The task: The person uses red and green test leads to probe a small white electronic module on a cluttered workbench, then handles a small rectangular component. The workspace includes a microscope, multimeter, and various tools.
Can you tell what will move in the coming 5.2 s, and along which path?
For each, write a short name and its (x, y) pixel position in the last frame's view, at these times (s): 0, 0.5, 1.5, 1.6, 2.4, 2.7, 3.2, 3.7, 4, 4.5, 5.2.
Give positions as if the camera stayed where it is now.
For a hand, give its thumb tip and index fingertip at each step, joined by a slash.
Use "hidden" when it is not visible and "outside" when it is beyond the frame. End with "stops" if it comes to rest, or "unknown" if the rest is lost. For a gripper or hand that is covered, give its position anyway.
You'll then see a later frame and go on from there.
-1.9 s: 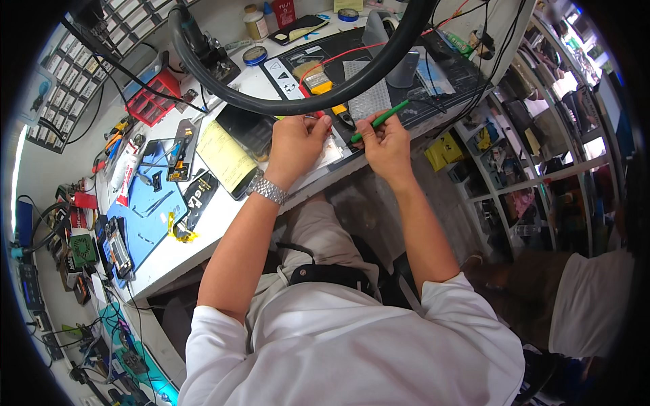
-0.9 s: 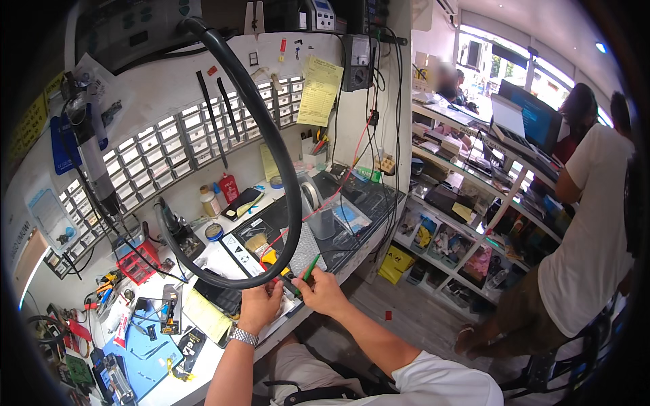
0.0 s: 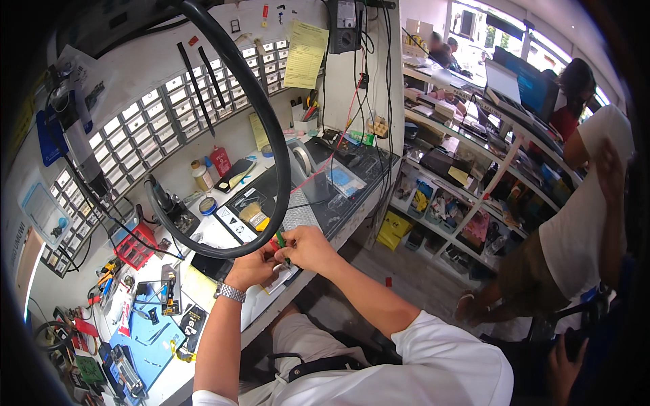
red test probe: (273, 246) (272, 249) (273, 250) (272, 250) (274, 248) (274, 244) (300, 241) (292, 244) (279, 244) (284, 247) (284, 248)
green test probe: (282, 246) (283, 249) (284, 249) (284, 249) (285, 247) (287, 241) (315, 229) (334, 228) (323, 228) (320, 225) (317, 232)
left hand: (286, 259)/(283, 255) (282, 261)/(281, 258) (284, 264)/(281, 261) (283, 264)/(281, 261) (282, 260)/(282, 256) (285, 257)/(283, 254) (314, 260)/(311, 259) (310, 258)/(303, 245) (302, 260)/(294, 248) (306, 261)/(299, 250) (307, 262)/(302, 253)
right hand: (278, 256)/(285, 245) (313, 202)/(314, 198) (350, 46)/(345, 35) (351, 44)/(349, 35) (351, 47)/(347, 34) (359, 55)/(360, 47) (317, 253)/(317, 246) (321, 243)/(323, 235) (350, 170)/(359, 183) (350, 41)/(353, 40) (347, 37)/(343, 49)

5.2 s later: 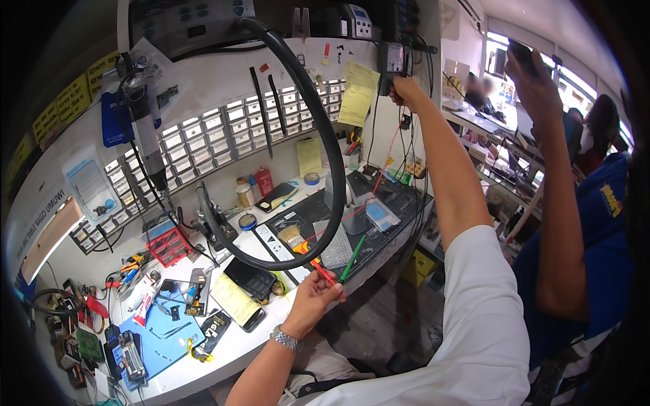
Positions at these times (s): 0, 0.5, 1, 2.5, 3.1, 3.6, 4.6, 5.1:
red test probe: (320, 270) (313, 272) (311, 273) (331, 279) (324, 276) (316, 282) (312, 277) (313, 285)
green test probe: (352, 259) (350, 258) (358, 262) (373, 264) (368, 264) (351, 259) (346, 257) (349, 273)
left hand: (339, 285)/(335, 277) (333, 288)/(327, 276) (325, 283)/(330, 277) (356, 293)/(355, 288) (347, 291)/(346, 285) (336, 294)/(332, 283) (333, 291)/(327, 280) (332, 304)/(331, 291)
right hand: (393, 79)/(389, 90) (357, 238)/(360, 249) (348, 265)/(352, 261) (368, 267)/(369, 261) (363, 267)/(363, 262) (364, 254)/(364, 258) (395, 90)/(396, 77) (399, 145)/(411, 150)

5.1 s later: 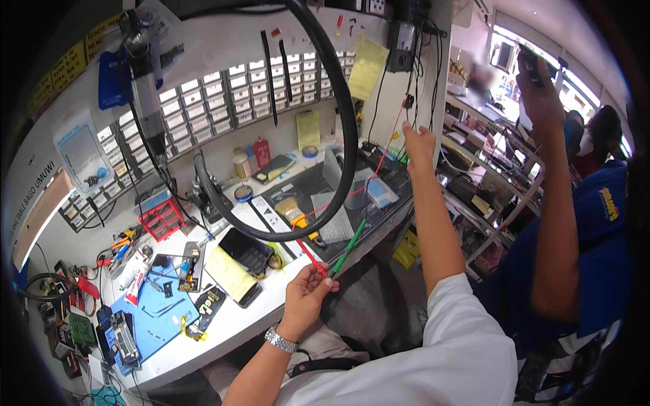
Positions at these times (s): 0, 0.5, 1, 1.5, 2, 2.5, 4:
red test probe: (312, 259) (344, 280) (342, 284) (348, 284) (348, 284) (342, 271) (330, 265)
green test probe: (348, 248) (375, 286) (373, 294) (372, 296) (374, 295) (371, 278) (360, 269)
left hand: (330, 280)/(329, 266) (352, 307)/(353, 295) (350, 312)/(352, 301) (348, 312)/(351, 300) (351, 313)/(353, 301) (350, 301)/(351, 288) (342, 294)/(342, 281)
right hand: (402, 123)/(413, 129) (403, 137)/(403, 141) (416, 127)/(413, 130) (440, 125)/(438, 126) (422, 101)/(425, 102) (415, 68)/(409, 73) (407, 50)/(404, 50)

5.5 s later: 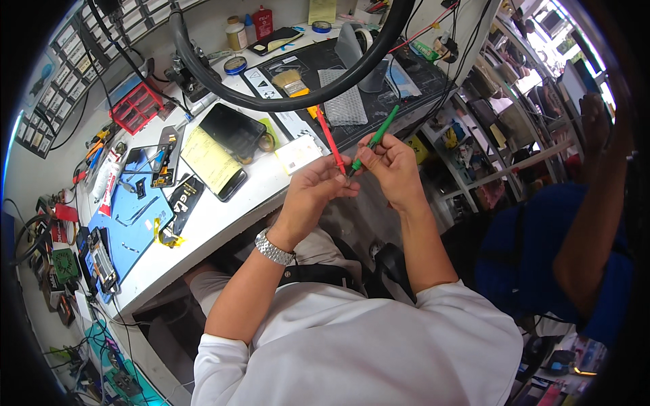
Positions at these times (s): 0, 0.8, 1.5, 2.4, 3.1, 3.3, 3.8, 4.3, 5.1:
red test probe: (331, 142) (323, 146) (325, 159) (330, 163) (309, 158) (312, 160) (347, 186) (353, 189) (304, 151)
green test probe: (376, 138) (389, 161) (372, 201) (378, 199) (353, 234) (358, 227) hidden hidden (397, 189)
left hand: (342, 178)/(351, 161) (335, 177)/(340, 168) (324, 192)/(334, 188) (339, 201)/(342, 194) (322, 188)/(326, 181) (323, 190)/(328, 183) (334, 213)/(342, 211) (338, 218)/(345, 217) (301, 183)/(310, 177)
right hand: (359, 149)/(358, 143) (370, 178)/(368, 166) (376, 221)/(372, 214) (368, 217)/(369, 207) (357, 257)/(349, 252) (361, 252)/(352, 246) (404, 178)/(405, 164) (448, 48)/(452, 43) (386, 190)/(387, 182)

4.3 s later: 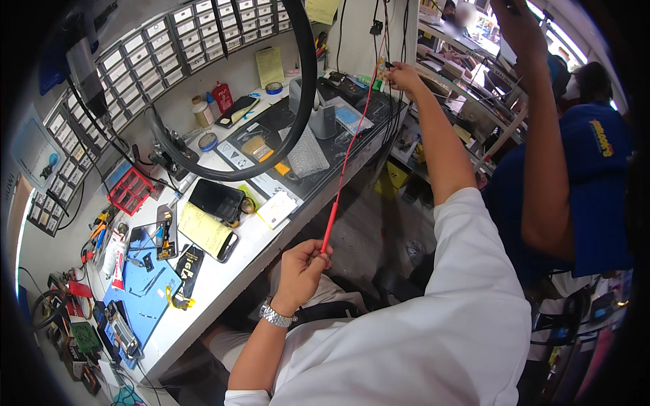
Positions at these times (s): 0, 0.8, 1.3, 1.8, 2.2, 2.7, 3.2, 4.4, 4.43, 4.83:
red test probe: (329, 227) (279, 206) (273, 204) (270, 200) (306, 203) (281, 200) (304, 208) (258, 176) stops
green test probe: hidden (380, 217) (375, 216) (369, 213) (344, 222) (343, 221) (341, 227) hidden hidden hidden
black test probe: hidden hidden hidden (349, 205) (328, 211) (306, 218) (323, 222) (325, 186) stops
left hand: (322, 255)/(329, 253) (283, 233)/(290, 227) (279, 227)/(285, 224) (283, 226)/(285, 221) (318, 228)/(319, 222) (300, 222)/(301, 215) (317, 234)/(318, 226) (275, 183)/(274, 184) stops
right hand: (386, 72)/(389, 66) (369, 220)/(369, 214) (368, 202)/(361, 208) (347, 217)/(347, 213) (321, 224)/(322, 221) (340, 214)/(337, 198) (323, 221)/(326, 211) (309, 190)/(316, 184) stops

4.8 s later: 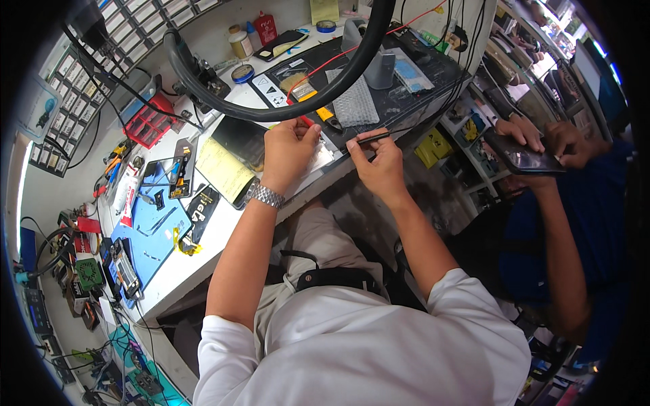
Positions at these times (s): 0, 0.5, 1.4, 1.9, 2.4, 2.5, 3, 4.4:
black test probe: (370, 138) (366, 142) outside outside outside outside outside hidden
right hand: (350, 144)/(359, 139) (346, 146)/(357, 141) outside outside outside outside outside outside

